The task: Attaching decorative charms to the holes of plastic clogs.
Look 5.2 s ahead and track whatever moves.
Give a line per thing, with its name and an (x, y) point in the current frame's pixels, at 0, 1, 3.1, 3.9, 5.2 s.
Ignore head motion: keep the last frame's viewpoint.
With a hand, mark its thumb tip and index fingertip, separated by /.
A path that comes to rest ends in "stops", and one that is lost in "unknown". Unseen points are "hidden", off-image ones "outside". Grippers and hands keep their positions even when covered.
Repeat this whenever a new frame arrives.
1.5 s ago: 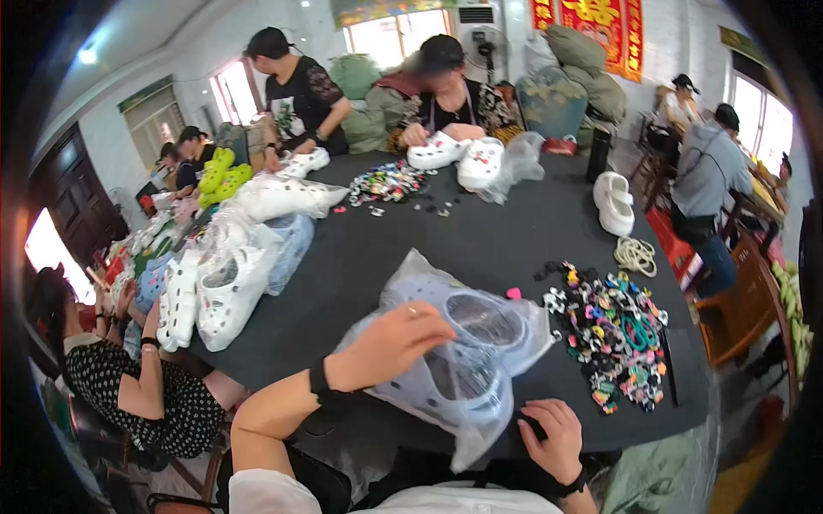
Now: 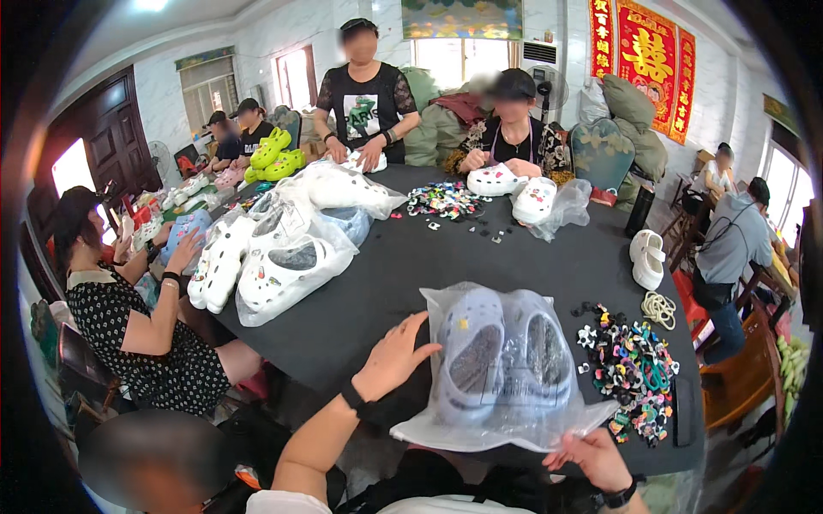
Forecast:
clear plastic bag: (499, 373) (499, 382) (496, 390) (506, 386) (501, 380)
left hand: (432, 346)/(421, 313) (442, 478)/(441, 472) (378, 446)/(371, 446) outside/(423, 513) (473, 428)/(474, 419)
right hand: (569, 435)/(553, 453) (469, 469)/(465, 460) (602, 450)/(607, 450) outside (535, 432)/(535, 397)

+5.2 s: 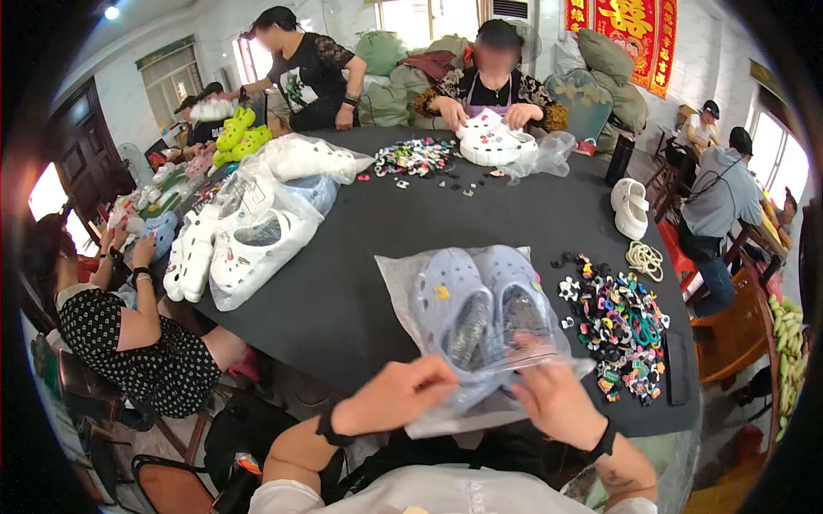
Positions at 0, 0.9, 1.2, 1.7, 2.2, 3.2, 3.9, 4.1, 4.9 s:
clear plastic bag: (478, 337) (487, 355) (479, 322) (402, 292) (398, 293) (424, 282) stops
light blue clog with rainbow charm: (518, 308) (496, 326) (523, 322) (596, 328) (509, 350) (493, 354) stops
light blue clog with yellow charm: (453, 312) (457, 396) (483, 400) (579, 405) (578, 397) (559, 351) (567, 341) stops
green 'Bonus Point' charm: hidden hidden hidden hidden hidden (611, 376) (611, 376) (609, 379) (586, 401)
left hand: (448, 391)/(450, 381) (417, 306)/(431, 311) (391, 269)/(392, 279) (314, 237)/(321, 249) (335, 243)/(339, 240) (520, 354)/(501, 351) (503, 335)/(463, 330) (508, 329)/(463, 326) (510, 354)/(459, 343)
right hand: (517, 391)/(512, 355) (505, 401)/(503, 364) (546, 404)/(540, 367) (629, 388)/(625, 363) (593, 354)/(563, 353) (527, 432)/(588, 372) (606, 391)/(624, 374) (602, 394)/(621, 380) (583, 412)/(593, 408)

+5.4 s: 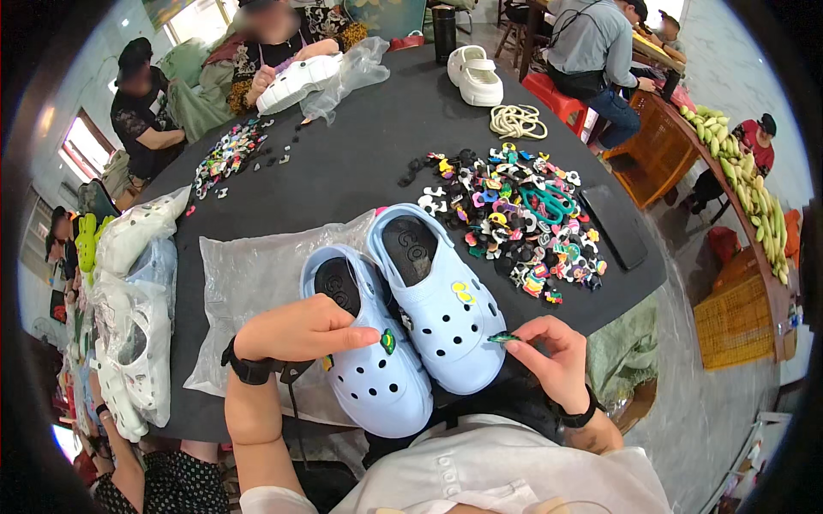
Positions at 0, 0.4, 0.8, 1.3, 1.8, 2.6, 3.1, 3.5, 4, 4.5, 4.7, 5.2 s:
light blue clog with rainbow charm: (366, 344) (367, 343) (368, 347) (378, 340) (382, 339) (378, 341) (379, 339) (387, 339) stops
green 'Bonus Point' charm: (502, 338) (482, 329) (466, 357) (477, 367) (460, 371) (427, 386) (411, 391) (412, 390) stops
left hand: (376, 336)/(323, 350) (376, 334)/(323, 349) (389, 333)/(336, 347) (404, 310)/(355, 338) (400, 357)/(398, 348) (414, 349)/(389, 356) (423, 343)/(395, 350) (421, 360)/(401, 355) (423, 349)/(400, 352) (423, 348)/(421, 344) (424, 349)/(421, 345) (427, 350)/(409, 348)
right hand: (509, 345)/(515, 335) (492, 337)/(497, 332) (478, 362)/(489, 355) (490, 375)/(493, 367) (477, 376)/(473, 350) (442, 387)/(449, 373) (427, 399)/(426, 381) (427, 394)/(447, 304) (423, 391)/(429, 305) stops

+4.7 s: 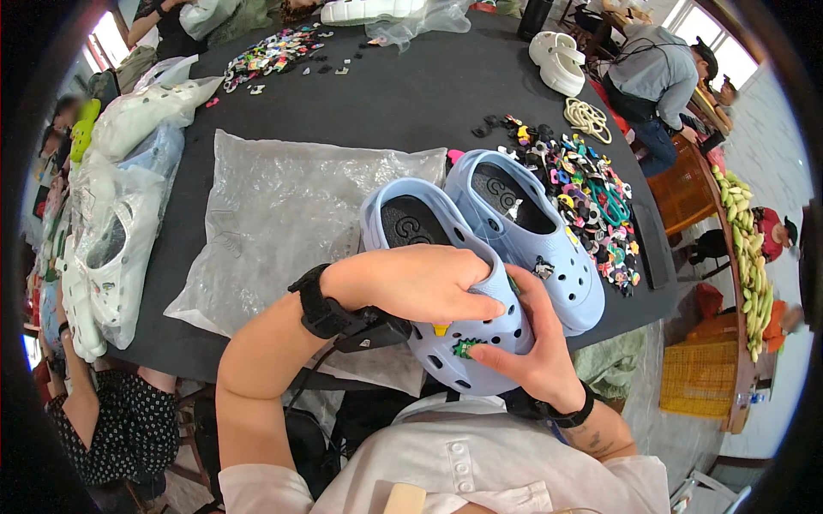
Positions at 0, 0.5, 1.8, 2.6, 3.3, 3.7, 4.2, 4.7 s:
light blue clog with rainbow charm: (450, 290) (448, 290) (430, 281) (415, 280) (416, 279) (403, 290) (409, 284) (398, 285)
light blue clog with yellow charm: (527, 240) (527, 240) (511, 266) (502, 276) stops
green 'Bonus Point' charm: (467, 348) (469, 348) (406, 330) (393, 331) (395, 330) (401, 329) (419, 307) (396, 325)
left hand: (493, 311)/(476, 306) (502, 313)/(468, 307) (436, 283)/(409, 247) (453, 293)/(464, 248) (456, 289)/(471, 261) (466, 295)/(479, 260) (478, 281)/(494, 251) (461, 291)/(475, 256)
right hand: (473, 353)/(496, 271) (474, 354)/(500, 270) (494, 360)/(555, 294) (612, 189)/(609, 178) (630, 225)/(628, 219) (573, 179)/(581, 180) (589, 184)/(591, 171) (590, 171)/(599, 169)

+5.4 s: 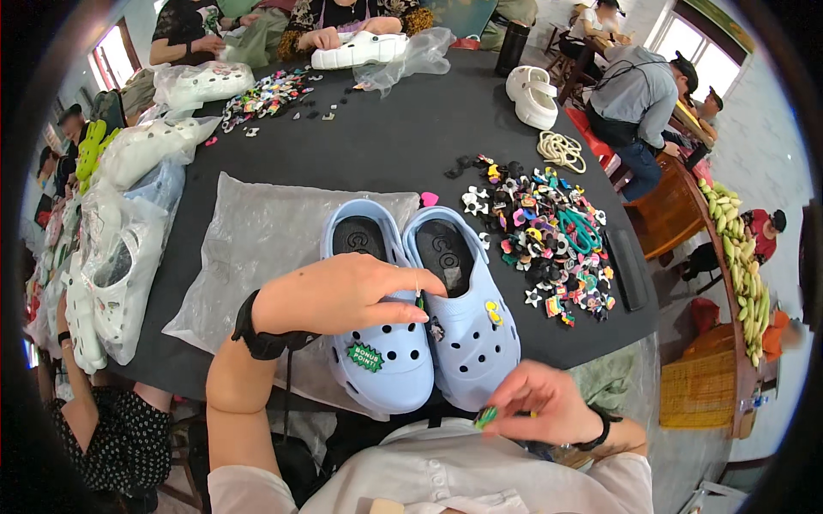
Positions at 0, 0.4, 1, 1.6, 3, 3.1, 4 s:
light blue clog with rainbow charm: (375, 312) (387, 316) stops
green 'Bonus Point' charm: (364, 357) (383, 364) stops
green and yellow cartoon charm: (486, 416) (480, 409) (496, 351) (486, 353) stops
left hand: (415, 320)/(438, 294) (429, 319)/(449, 288) (435, 314)/(443, 285) (438, 303)/(443, 291) stops
right hand: (495, 431)/(489, 403) (488, 419)/(482, 399) (501, 359)/(513, 351) (490, 367)/(506, 357) (485, 374)/(497, 360) (487, 374)/(497, 360) (491, 367)/(509, 333)

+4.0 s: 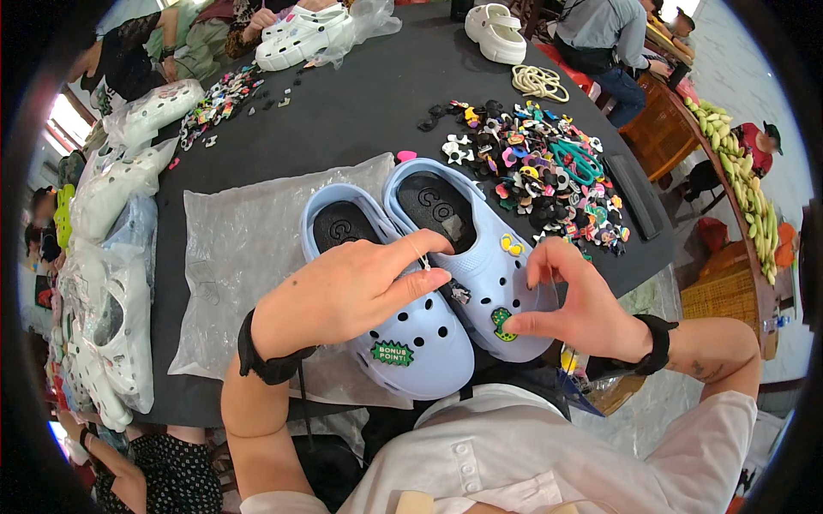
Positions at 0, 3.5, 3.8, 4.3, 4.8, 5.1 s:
green 'Bonus Point' charm: (392, 353) (395, 351) (401, 348) (389, 360) (391, 355) (375, 356)
left hand: (440, 279)/(436, 255) (430, 275)/(426, 238) (439, 271)/(431, 234) (429, 287)/(422, 244) (436, 291)/(441, 240) (422, 291)/(441, 253)
right hand: (512, 330)/(525, 288) (754, 436)/(753, 440) (730, 420)/(724, 427) (712, 489)/(710, 470) (562, 328)/(558, 270) (550, 345)/(538, 291)

